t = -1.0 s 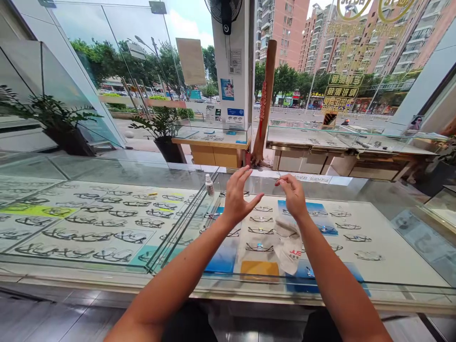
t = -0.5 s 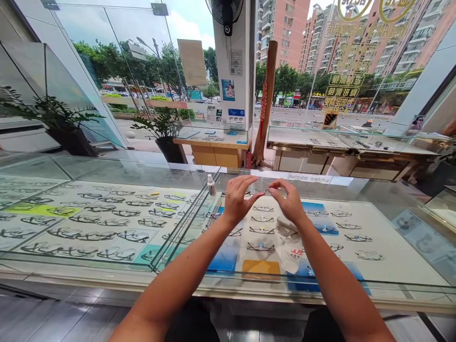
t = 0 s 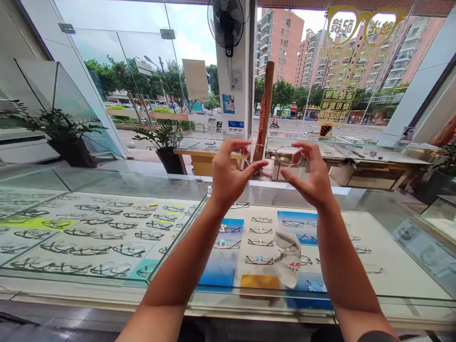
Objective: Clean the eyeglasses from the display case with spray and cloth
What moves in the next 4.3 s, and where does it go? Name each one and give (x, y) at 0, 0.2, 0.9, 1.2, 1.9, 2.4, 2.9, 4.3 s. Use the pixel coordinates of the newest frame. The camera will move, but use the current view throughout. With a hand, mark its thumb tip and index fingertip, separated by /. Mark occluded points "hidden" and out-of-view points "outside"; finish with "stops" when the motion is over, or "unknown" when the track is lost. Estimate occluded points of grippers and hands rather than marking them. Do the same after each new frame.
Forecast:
thin metal-frame eyeglasses: (272, 159) (277, 158) (273, 152) stops
left hand: (268, 166)/(251, 148) (272, 162)/(255, 146) (264, 159)/(256, 143) (263, 159)/(256, 141) (265, 159)/(254, 144) (263, 158)/(252, 143) (263, 157)/(253, 143) (266, 160)/(255, 146)
right hand: (281, 174)/(291, 150) (288, 167)/(296, 146) (287, 162)/(291, 147) (287, 161)/(292, 144) (291, 161)/(297, 147) (291, 159)/(294, 143) (293, 159)/(297, 141) (295, 161)/(296, 143)

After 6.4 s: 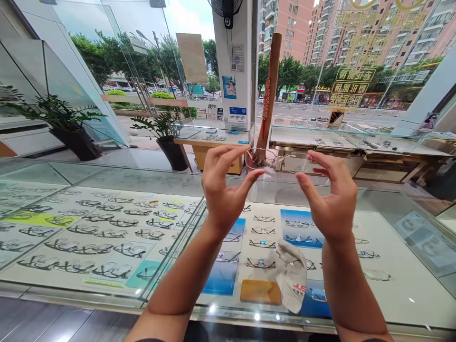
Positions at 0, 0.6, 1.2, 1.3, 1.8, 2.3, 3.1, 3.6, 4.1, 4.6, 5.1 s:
thin metal-frame eyeglasses: (279, 161) (277, 162) (277, 163) (278, 163) (279, 164) (282, 166) (281, 169) (279, 174) (277, 175) (276, 181) (262, 192)
left hand: (263, 171)/(248, 148) (265, 169)/(248, 148) (266, 173)/(248, 152) (266, 173)/(249, 152) (267, 174)/(247, 149) (270, 175)/(252, 150) (270, 175)/(257, 152) (277, 184)/(269, 161) (279, 185)/(268, 162) (282, 185)/(267, 165) (259, 208)/(257, 206)
right hand: (301, 175)/(306, 154) (297, 177)/(305, 155) (314, 164)/(308, 158) (314, 163)/(308, 159) (323, 171)/(317, 170) (327, 174)/(320, 173) (316, 171)/(313, 164) (290, 177)/(287, 178) (289, 176)/(287, 182) (287, 177)/(286, 183) (275, 194)/(271, 199)

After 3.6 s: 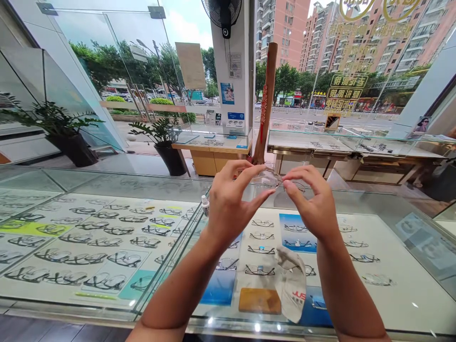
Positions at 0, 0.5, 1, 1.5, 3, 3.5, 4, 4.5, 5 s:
thin metal-frame eyeglasses: (276, 179) (274, 180) (274, 186) (260, 197) (219, 268) (219, 268) (219, 268) (219, 268) hidden
black-frame eyeglasses: hidden hidden hidden hidden (239, 218) (240, 217) (239, 214) (244, 207) (281, 182)
left hand: (274, 190)/(265, 167) (276, 191)/(265, 168) (278, 190)/(264, 171) (256, 214)/(254, 212) (231, 222)/(232, 220) (229, 231)/(231, 229) (233, 218)/(234, 213) (241, 208)/(239, 209) (286, 183)/(278, 186)
right hand: (286, 183)/(283, 183) (285, 182)/(283, 187) (284, 182)/(283, 188) (272, 199)/(268, 205) (314, 230)/(310, 233) (310, 229)/(308, 234) (308, 228)/(309, 237) (306, 227)/(307, 239) (308, 206)/(301, 212)

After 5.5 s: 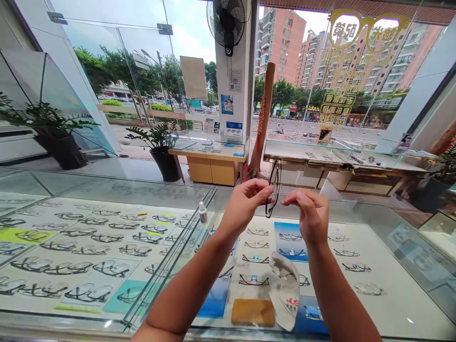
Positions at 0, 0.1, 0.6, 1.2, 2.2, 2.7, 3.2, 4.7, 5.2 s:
black-frame eyeglasses: (274, 188) (273, 188) (275, 187) (270, 188) (275, 190) (265, 185) (276, 196) (291, 187) (296, 187)
small white spray bottle: (203, 213) (203, 213) (203, 213) (203, 213) (203, 213) (203, 213) (203, 213) hidden (262, 185)
left hand: (277, 189)/(271, 192) (276, 188)/(270, 192) (277, 189)/(272, 191) (271, 190)/(267, 193) (279, 196)/(272, 199) (269, 186)/(263, 187) (281, 194)/(275, 197) unknown
right hand: (296, 195)/(285, 204) (292, 194)/(283, 203) (277, 201)/(277, 206) (317, 184)/(317, 176) (289, 195)/(285, 194) (293, 197)/(292, 200) (276, 202)/(275, 188) (290, 198)/(285, 191) (294, 193)/(288, 190)

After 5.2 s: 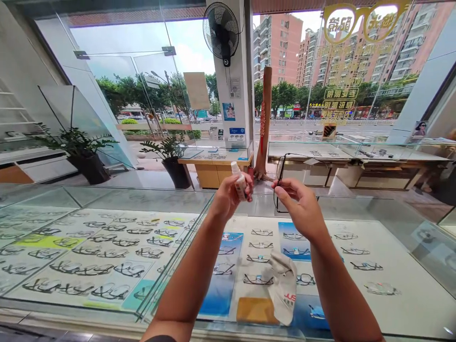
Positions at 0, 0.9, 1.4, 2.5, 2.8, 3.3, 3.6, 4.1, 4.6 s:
black-frame eyeglasses: (280, 182) (252, 197) (267, 186) (281, 181) stops
small white spray bottle: (239, 181) (242, 189) (244, 194) (233, 186) (225, 204) (225, 209) (226, 208) (219, 201) (219, 201)
off-white cleaning cloth: (283, 287) (283, 287) (283, 287) (283, 287) (283, 287) (283, 287) (283, 287) (283, 287) (285, 271)
left hand: (240, 174)/(248, 183) (246, 176)/(247, 198) (261, 185)/(253, 206) (238, 188)/(234, 191) (228, 205)/(227, 200) (228, 212)/(227, 206) (229, 210)/(227, 205) (272, 245)/(277, 236) (287, 244)/(282, 250)
right hand: (276, 187)/(274, 186) (250, 199)/(247, 202) (265, 186)/(263, 189) (278, 183)/(274, 185) stops

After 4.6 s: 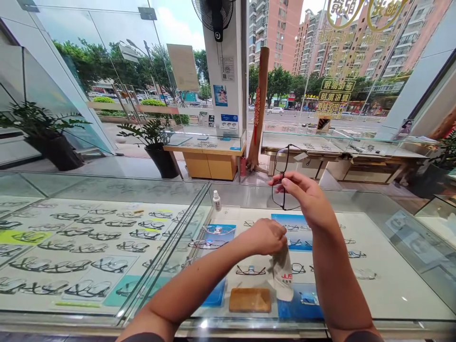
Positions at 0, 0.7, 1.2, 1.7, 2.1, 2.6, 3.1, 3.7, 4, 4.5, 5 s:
black-frame eyeglasses: (284, 177) (277, 184) (268, 188) (264, 188) (262, 189) (261, 187) (261, 189) (261, 188) (261, 189) (251, 194) (262, 188)
off-white cleaning cloth: (281, 268) (254, 188) (255, 183) (249, 187) (252, 183) (254, 177) (250, 177) (249, 180) (251, 179) (248, 185) (254, 177)
left hand: (283, 240)/(278, 246) (257, 181)/(254, 183) (251, 175)/(250, 183) (253, 172)/(245, 182) (254, 172)/(257, 180) (256, 181)/(259, 173) (259, 184)/(258, 179) (261, 185)/(255, 176) (261, 189)/(258, 180) (248, 173)/(247, 184) (256, 186)/(257, 176)
right hand: (281, 180)/(276, 181) (276, 185)/(270, 188) (267, 188)/(261, 193) (262, 191)/(256, 197) (259, 194)/(256, 201) (261, 191)/(253, 195) (260, 192)/(256, 199) (260, 192)/(256, 197) (261, 193)/(256, 199) (251, 200)/(247, 204) (263, 190)/(257, 197)

